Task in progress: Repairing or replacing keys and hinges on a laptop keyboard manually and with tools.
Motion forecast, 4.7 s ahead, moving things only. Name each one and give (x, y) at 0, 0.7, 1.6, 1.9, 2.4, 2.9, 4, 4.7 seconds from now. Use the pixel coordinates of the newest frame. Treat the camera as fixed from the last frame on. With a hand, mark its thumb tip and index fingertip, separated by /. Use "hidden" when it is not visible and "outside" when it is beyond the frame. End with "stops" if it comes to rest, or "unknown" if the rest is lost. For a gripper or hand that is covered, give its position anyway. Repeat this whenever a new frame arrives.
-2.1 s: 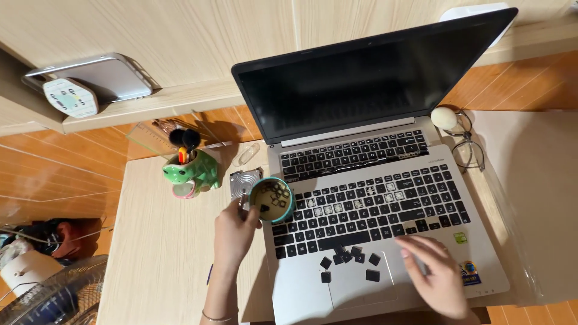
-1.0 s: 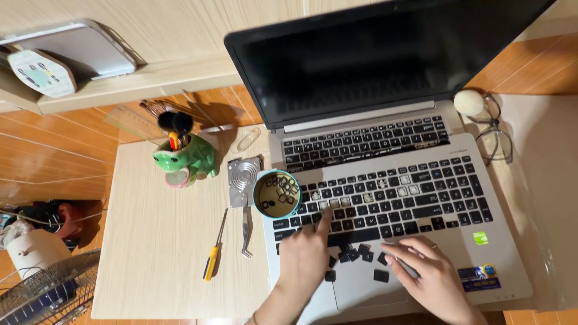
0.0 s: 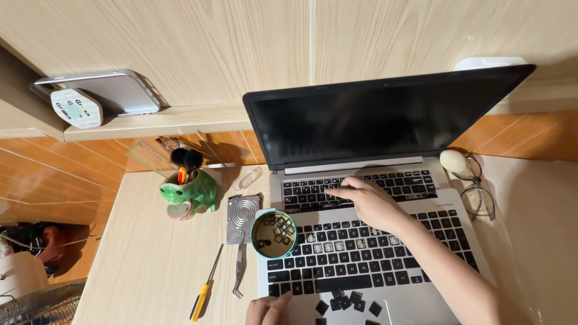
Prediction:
black keycap: (372, 323) (372, 323) (372, 323) (372, 323) (372, 323) (372, 323) hidden (359, 323)
black keycap: (375, 309) (375, 309) (367, 307) (368, 305) (371, 301) stops
left hand: (281, 309)/(287, 295) (322, 311)/(323, 297) (332, 296)/(335, 287) (321, 303)/(332, 292) (306, 301)/(306, 289) (321, 309)/(318, 297) (300, 320)/(295, 312) outside/(314, 317)
right hand: (358, 202)/(327, 194) (370, 287)/(366, 277) (370, 295)/(370, 284) (373, 314)/(375, 300) (376, 299)/(378, 292) (398, 300)/(398, 286) (333, 300)/(338, 297) (343, 299)/(349, 291)

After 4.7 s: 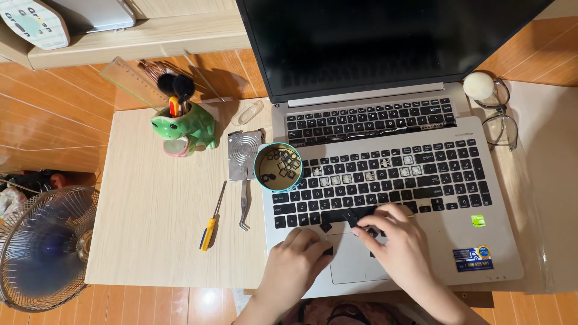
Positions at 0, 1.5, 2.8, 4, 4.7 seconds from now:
black keycap: (328, 250) hidden (358, 233) (402, 180) (415, 263)
black keycap: (373, 254) (372, 236) stops
left hand: (328, 260)/(326, 249) (326, 255)/(325, 246) (354, 248)/(352, 223) (288, 202)/(290, 200) (291, 196)/(291, 196)
right hand: (355, 233)/(361, 225) (408, 238)/(414, 233) (372, 236)/(362, 230) (415, 182)/(399, 176) (426, 262)/(414, 260)

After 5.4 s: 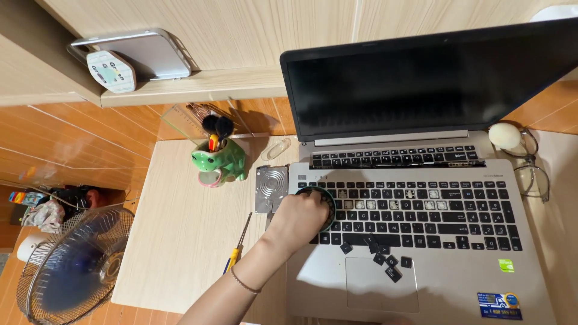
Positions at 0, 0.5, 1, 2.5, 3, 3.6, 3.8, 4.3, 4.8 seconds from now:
black keycap: (451, 287) (466, 263) (413, 229) (393, 220) (393, 222) (394, 223) (394, 223) stops
small plastic key hinge clip: hidden hidden (387, 243) (386, 215) hidden hidden hidden hidden hidden
left hand: (312, 214)/(314, 214) (311, 210)/(315, 206) (378, 243)/(386, 233) (383, 225)/(379, 221) (386, 228)/(379, 225) (388, 226)/(380, 226) stops

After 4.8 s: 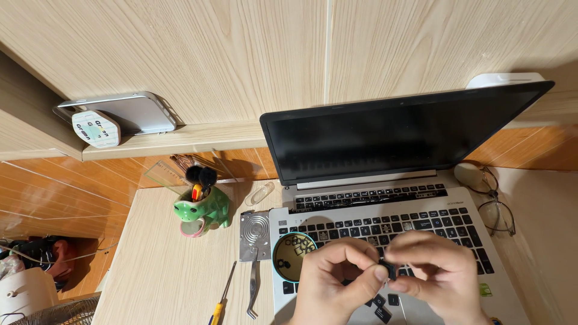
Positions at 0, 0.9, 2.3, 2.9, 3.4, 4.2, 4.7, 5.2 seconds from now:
black keycap: (388, 269) (397, 277) (396, 284) (393, 281) (399, 281) (403, 294) (403, 299) (405, 304)
small plastic key hinge clip: hidden hidden hidden hidden (371, 289) (377, 297) (393, 304) hidden
left hand: (383, 273)/(374, 275) (391, 279)/(383, 281) (390, 288)/(379, 290) (389, 295)/(391, 269) (367, 294)/(368, 280) (367, 298)/(367, 285) (397, 321)/(389, 310) (390, 313)/(390, 304)
right hand: (395, 285)/(397, 260) (396, 292)/(401, 261) (398, 296)/(398, 263) (398, 283)/(376, 272) (418, 285)/(388, 274) (423, 297)/(393, 282) (420, 302)/(390, 294) (423, 313)/(404, 287)

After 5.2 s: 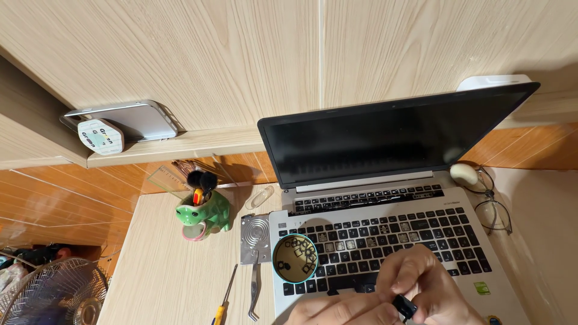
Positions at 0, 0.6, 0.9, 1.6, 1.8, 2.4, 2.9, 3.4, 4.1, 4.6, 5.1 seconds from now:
black keycap: (404, 306) (403, 306) (400, 299) (379, 272) (378, 265) (383, 271) (395, 271) (392, 280) (396, 282) (388, 275) (388, 275)
left hand: (389, 315)/(389, 306) (390, 317)/(389, 306) (377, 307)/(393, 305) (370, 277)/(372, 259) (369, 271)/(372, 261) (376, 272)/(371, 261) (381, 275)/(384, 275) (376, 279)/(373, 281) (374, 279)/(381, 281) (378, 282)/(376, 279) (382, 282)/(378, 281)
right hand: (423, 315)/(403, 288) (416, 316)/(398, 288) (417, 306)/(397, 288) (387, 271)/(384, 266) (386, 269)/(381, 266) (390, 282)/(389, 270) (401, 275)/(408, 282) (390, 296)/(386, 259) (394, 299)/(399, 269) (402, 292)/(399, 265) (395, 277)/(396, 275)

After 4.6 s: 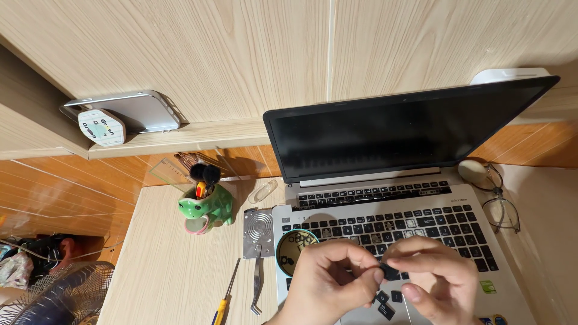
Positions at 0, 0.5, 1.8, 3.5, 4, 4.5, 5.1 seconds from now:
yellow-handled screwdriver: (225, 299) (225, 299) (230, 285) hidden (210, 279) (220, 278) (222, 276)
black keycap: (388, 270) (389, 270) (387, 250) outside (407, 275) (420, 257) (435, 249)
left hand: (378, 277)/(376, 274) (382, 277)/(378, 276) (234, 282)/(224, 267) unknown
right hand: (403, 287)/(400, 260) (395, 272)/(396, 270) (396, 262)/(386, 237) outside (415, 291)/(405, 257) (432, 269)/(417, 247) (455, 259)/(431, 240)

